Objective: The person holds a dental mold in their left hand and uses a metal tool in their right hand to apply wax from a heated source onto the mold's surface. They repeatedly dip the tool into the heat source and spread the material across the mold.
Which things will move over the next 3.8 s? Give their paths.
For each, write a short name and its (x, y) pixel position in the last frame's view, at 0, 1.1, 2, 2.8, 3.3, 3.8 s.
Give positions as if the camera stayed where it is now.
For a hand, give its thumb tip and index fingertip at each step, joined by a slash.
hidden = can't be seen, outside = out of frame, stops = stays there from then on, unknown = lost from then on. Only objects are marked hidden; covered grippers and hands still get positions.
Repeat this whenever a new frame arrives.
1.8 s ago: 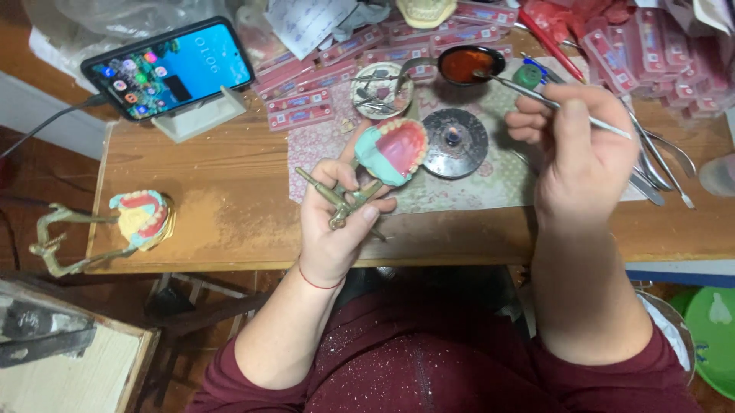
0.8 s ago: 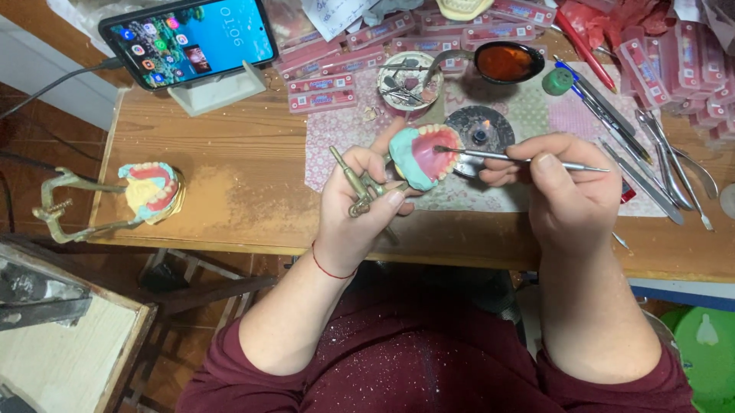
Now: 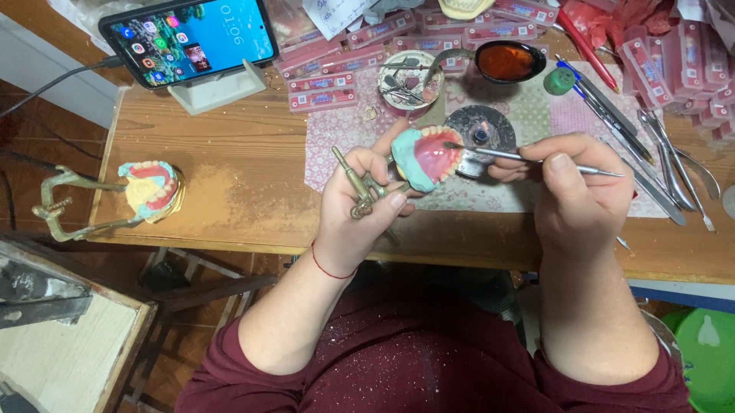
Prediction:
metal wax spatula: (533, 159) (586, 100) (517, 171) (521, 181) (534, 175) (541, 178)
right hand: (556, 158)/(531, 162) (613, 93)/(587, 94) (535, 176)/(512, 171) (535, 190)/(511, 180) (547, 183)/(524, 177) (563, 184)/(535, 179)

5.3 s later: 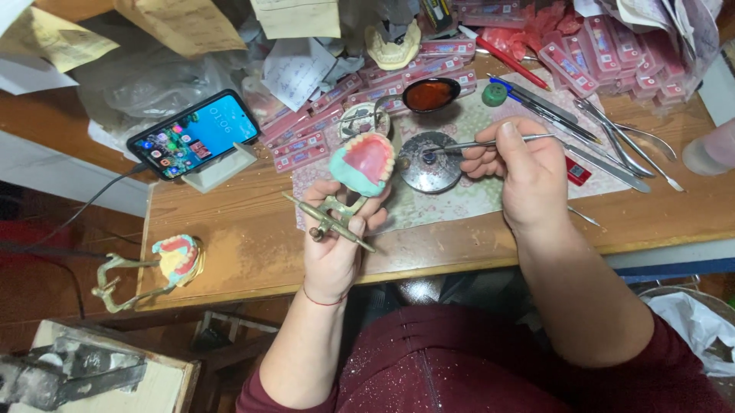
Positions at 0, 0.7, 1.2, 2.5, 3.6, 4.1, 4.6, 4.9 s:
upper denture mold on brass articulator arm: (362, 170) (367, 223) (374, 190) (375, 184) (374, 183) (374, 182) (373, 187) (373, 189)
metal wax spatula: (488, 143) (491, 149) (516, 117) (435, 185) (441, 185) (491, 111) (472, 163) (452, 172)
left hand: (362, 222)/(338, 185) (317, 199)/(333, 182) (354, 137)/(359, 124) (353, 137)/(364, 124) (355, 138)/(368, 128) (354, 135)/(367, 122) (359, 140)/(369, 135) (359, 141)/(370, 137)
right hand: (506, 125)/(485, 140) (507, 130)/(486, 144) (533, 100)/(508, 111) (449, 179)/(432, 188) (453, 179)/(440, 187) (500, 100)/(485, 100) (493, 151)/(473, 162) (473, 168)/(457, 178)

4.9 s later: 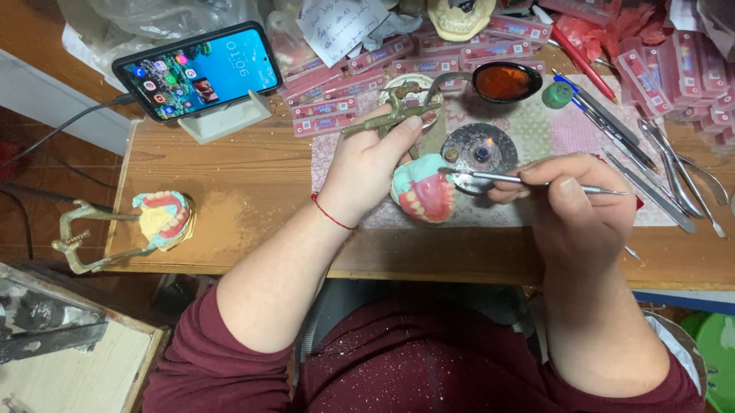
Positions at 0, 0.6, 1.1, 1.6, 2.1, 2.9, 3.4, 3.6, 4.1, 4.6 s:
upper denture mold on brass articulator arm: (421, 182) (422, 185) (422, 185) (422, 183) (422, 181) (422, 175) (422, 174) (419, 173) (418, 169) (414, 166)
metal wax spatula: (532, 181) (515, 195) (521, 203) (531, 207) (547, 196) (565, 170) (526, 214) (531, 224) (501, 221) (534, 194)
left hand: (417, 122)/(428, 119) (418, 124)/(429, 118) (417, 125)/(429, 118) (416, 124)/(429, 113) (416, 122)/(426, 115) (413, 116)/(424, 103) (413, 116)/(421, 106) (410, 114)/(419, 107) (405, 111)/(414, 98) (399, 109)/(406, 98)
right hand: (564, 184)/(532, 189) (538, 197)/(511, 200) (543, 200)/(515, 202) (560, 205)/(527, 205) (582, 190)/(547, 195) (599, 167)/(561, 168) (546, 213)/(522, 206) (547, 216)/(525, 212) (518, 236)/(503, 218) (548, 202)/(525, 190)

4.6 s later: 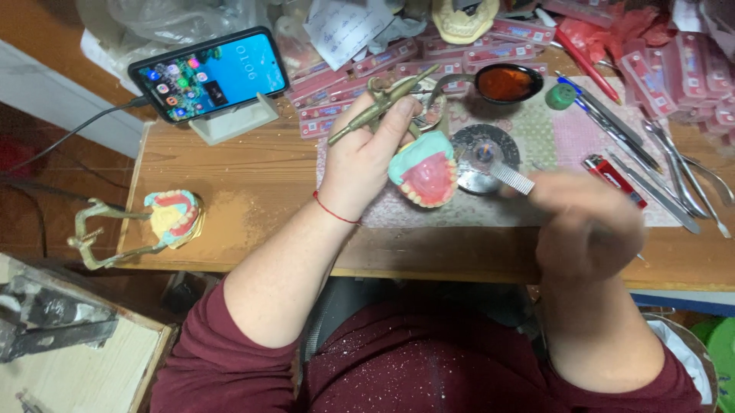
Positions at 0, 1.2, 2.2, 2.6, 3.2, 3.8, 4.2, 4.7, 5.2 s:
upper denture mold on brass articulator arm: (421, 164) (433, 155) (435, 154) (436, 152) (430, 154) stops
metal wax spatula: (540, 192) (502, 205) (546, 195) (588, 119) (504, 202) (506, 207) (508, 209) (580, 133) (585, 123)
left hand: (408, 108)/(415, 97) (413, 103)/(427, 112) (415, 102)/(425, 113) (416, 100)/(428, 108) (411, 104)/(420, 113) (411, 103)/(419, 110) (411, 103)/(419, 110) stops
right hand: (554, 200)/(531, 188) (506, 212)/(496, 198) (552, 194)/(535, 185) (605, 113)/(583, 107) (515, 202)/(501, 192) (508, 210)/(496, 199) (511, 211)/(502, 199) (599, 141)/(576, 138) (611, 127)/(584, 122)

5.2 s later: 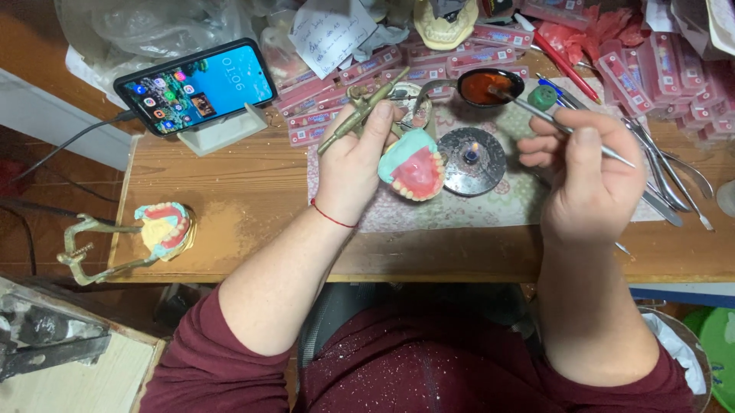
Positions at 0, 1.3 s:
metal wax spatula: (560, 126) (497, 211)
right hand: (585, 129)/(559, 125) (507, 209)/(490, 205)

